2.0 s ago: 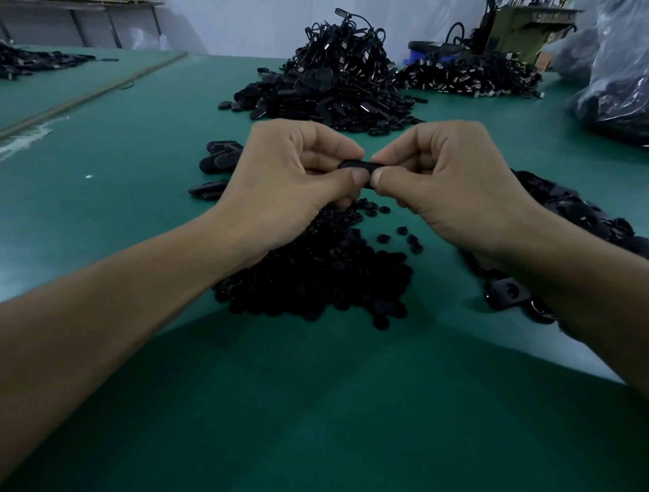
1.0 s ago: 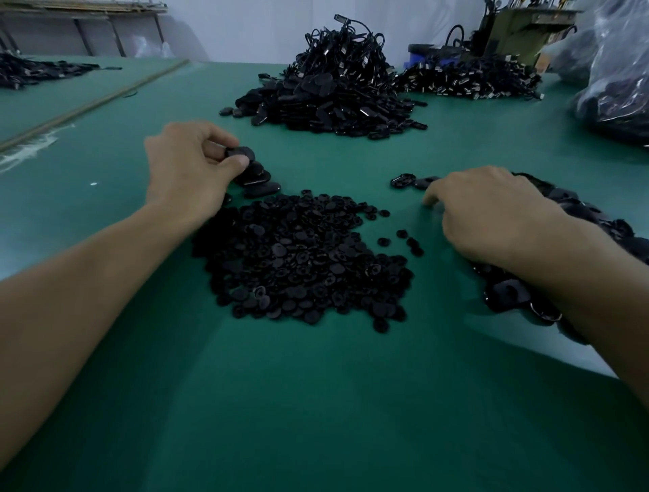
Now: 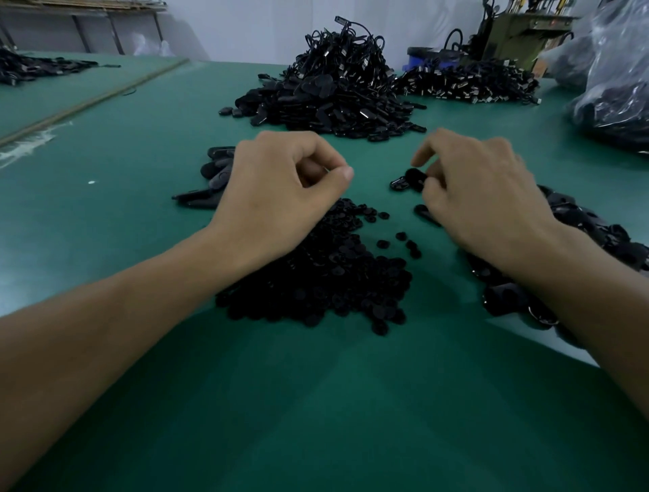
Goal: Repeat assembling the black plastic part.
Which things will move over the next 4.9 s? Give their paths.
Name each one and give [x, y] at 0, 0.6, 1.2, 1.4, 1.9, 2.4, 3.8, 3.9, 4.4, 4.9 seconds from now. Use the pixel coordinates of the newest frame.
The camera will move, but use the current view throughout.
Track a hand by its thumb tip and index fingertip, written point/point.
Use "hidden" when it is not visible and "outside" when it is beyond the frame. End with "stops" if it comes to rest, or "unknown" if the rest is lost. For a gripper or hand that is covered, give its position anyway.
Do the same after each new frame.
black oval plastic shell with hole: [419, 181] [367, 172] [364, 174] [361, 174] [342, 151] [340, 154] [347, 165] [348, 170] [356, 175] [360, 177]
small round black button: [382, 244] [382, 244] [382, 244] [382, 244] [382, 244] [376, 241] [360, 178] [360, 175] hidden hidden
left hand: [347, 167]/[345, 178] [363, 165]/[358, 174] [353, 170]/[347, 172] [352, 170]/[345, 161] [343, 161]/[348, 170] [331, 162]/[330, 156] [337, 167]/[340, 160] [337, 170]/[340, 164] [354, 177]/[355, 164] [361, 180]/[369, 164]
right hand: [433, 172]/[415, 159] [362, 176]/[369, 161] [372, 176]/[370, 168] [370, 178]/[370, 167] [368, 204]/[364, 201] [365, 236]/[370, 240] [361, 177]/[356, 176] [363, 176]/[357, 172] [369, 176]/[364, 166] [375, 180]/[400, 175]

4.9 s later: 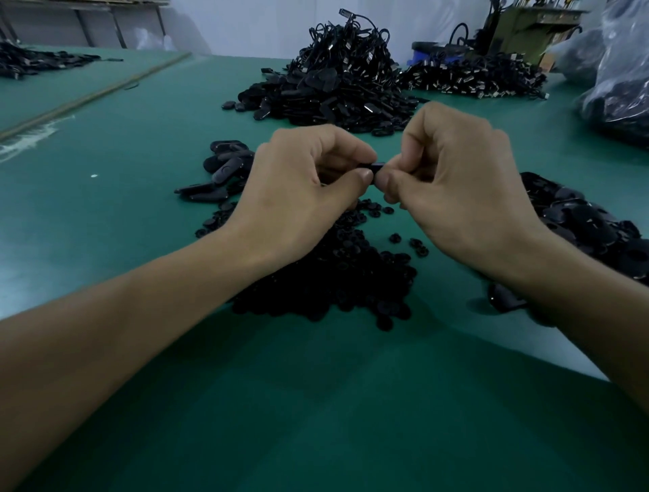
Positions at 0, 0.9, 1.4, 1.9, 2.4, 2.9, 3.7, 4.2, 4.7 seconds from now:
black oval plastic shell with hole: [365, 170] [351, 178] [360, 180] [359, 169] [361, 167] [363, 160] [361, 171] [350, 167] [363, 171]
left hand: [366, 173]/[375, 157] [357, 180]/[357, 165] [356, 185]/[357, 166] [363, 180]/[352, 163] [369, 181]/[364, 163] [368, 170]/[369, 143] [363, 181]/[368, 161] [354, 171]/[353, 158] [353, 172]/[360, 153]
right hand: [380, 174]/[407, 168] [369, 177]/[373, 167] [369, 179]/[371, 174] [372, 171]/[364, 167] [371, 171]/[370, 166] [373, 164]/[378, 153] [370, 175]/[394, 168] [366, 177]/[376, 168] [372, 168]/[371, 156]

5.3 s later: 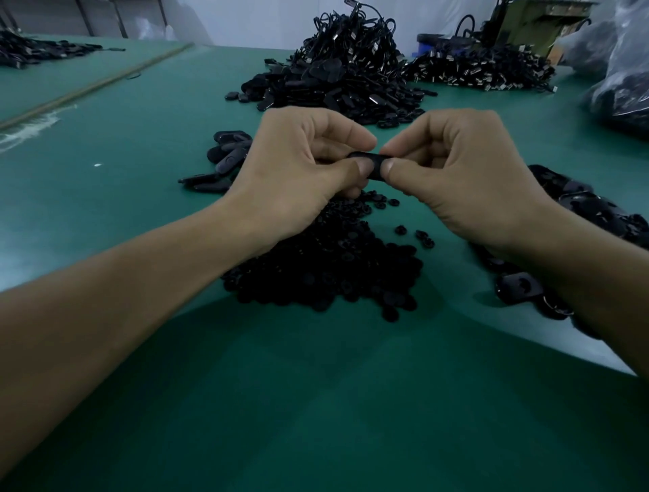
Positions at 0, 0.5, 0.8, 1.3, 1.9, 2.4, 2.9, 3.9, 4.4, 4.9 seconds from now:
black oval plastic shell with hole: [373, 165] [371, 174] [375, 169] [370, 171] [366, 158] [357, 155] [358, 157] [370, 165] [367, 168] [358, 168]
left hand: [364, 168]/[368, 151] [363, 178]/[368, 162] [368, 173]/[372, 158] [362, 175]/[364, 157] [358, 174]/[352, 154] [350, 171]/[345, 151] [352, 172]/[347, 150] [369, 175]/[377, 156] [364, 175]/[380, 154] [365, 170]/[373, 154]
right hand: [379, 166]/[383, 160] [377, 179]/[381, 172] [381, 169]/[386, 163] [378, 176]/[374, 161] [396, 148]/[388, 131] [386, 162]/[388, 153] [387, 159]/[377, 144] [385, 166]/[416, 148] [385, 175]/[416, 162] [368, 189]/[396, 167]

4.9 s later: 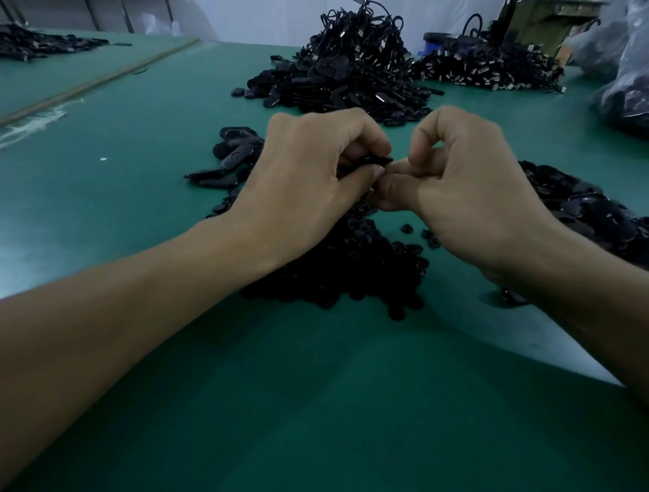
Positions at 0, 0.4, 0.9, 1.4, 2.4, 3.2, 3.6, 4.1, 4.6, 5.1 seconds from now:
black oval plastic shell with hole: [366, 163] [370, 169] [378, 167] [379, 168] [362, 164] [375, 168] [379, 167] [371, 158] [376, 147] [381, 149]
left hand: [374, 165]/[382, 149] [373, 175]/[381, 154] [382, 178]/[388, 153] [378, 179]/[390, 154] [367, 167]/[372, 151] [373, 179]/[365, 158] [374, 176]/[375, 155] [372, 168]/[365, 145] [370, 167]/[364, 140] [366, 157]/[371, 144]
right hand: [376, 185]/[406, 162] [390, 170]/[415, 154] [396, 166]/[424, 153] [393, 169]/[420, 159] [381, 172]/[397, 159] [386, 173]/[383, 174] [389, 167]/[389, 167] [382, 165]/[379, 160] [395, 151]/[395, 143] [396, 151]/[423, 136]

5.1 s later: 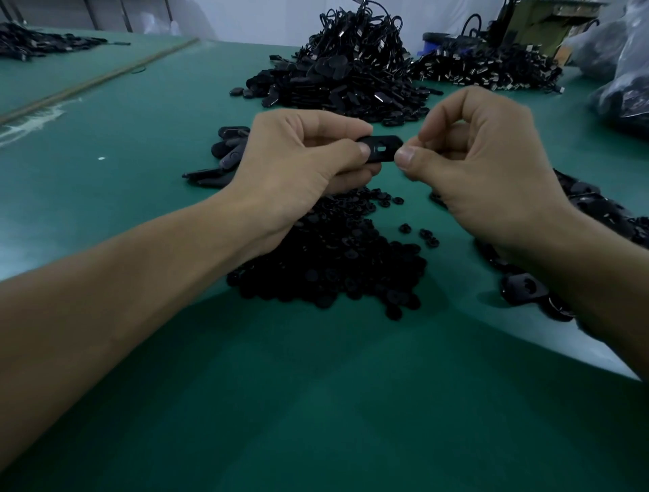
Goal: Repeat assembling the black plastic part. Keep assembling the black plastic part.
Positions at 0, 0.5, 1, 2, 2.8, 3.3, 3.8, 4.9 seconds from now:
black oval plastic shell with hole: [378, 148] [382, 149] [383, 154] [360, 155] [381, 165] [382, 169] [307, 131] hidden
left hand: [363, 157]/[369, 143] [371, 160]/[375, 144] [370, 161]/[382, 145] [365, 149]/[373, 136] [374, 170]/[377, 145] [379, 175]/[377, 153] [302, 130]/[302, 117] [335, 124]/[329, 142]
right hand: [394, 150]/[420, 136] [394, 153]/[425, 141] [393, 154]/[423, 150] [380, 174]/[408, 170] [384, 169]/[385, 159] [388, 171]/[393, 166] [423, 174]/[415, 151] [409, 162]/[397, 159]

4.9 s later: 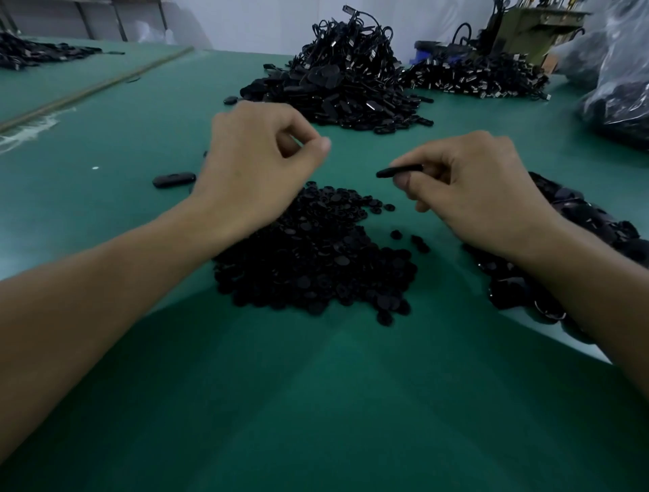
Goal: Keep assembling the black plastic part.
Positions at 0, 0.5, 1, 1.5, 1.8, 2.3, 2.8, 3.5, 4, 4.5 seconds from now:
plain black oval plastic cover: [400, 170] [372, 159] [369, 157] [358, 155] [369, 160] [365, 169] [359, 170] [369, 163] [375, 174] [376, 168]
left hand: [326, 135]/[320, 153] [364, 164]/[358, 155] [355, 157]/[359, 144] [341, 157]/[350, 140] [340, 156]/[357, 147] [355, 151]/[355, 148] [359, 152]/[345, 142] [363, 148]/[357, 150] [371, 182]/[362, 139] [350, 186]/[351, 142]
right hand: [398, 171]/[386, 168] [377, 165]/[369, 135] [386, 160]/[383, 150] [383, 162]/[380, 160] [381, 163]/[374, 159] [374, 175]/[373, 161] [377, 171]/[372, 159] [383, 168]/[386, 151] [397, 159]/[387, 151] [383, 169]/[388, 155]

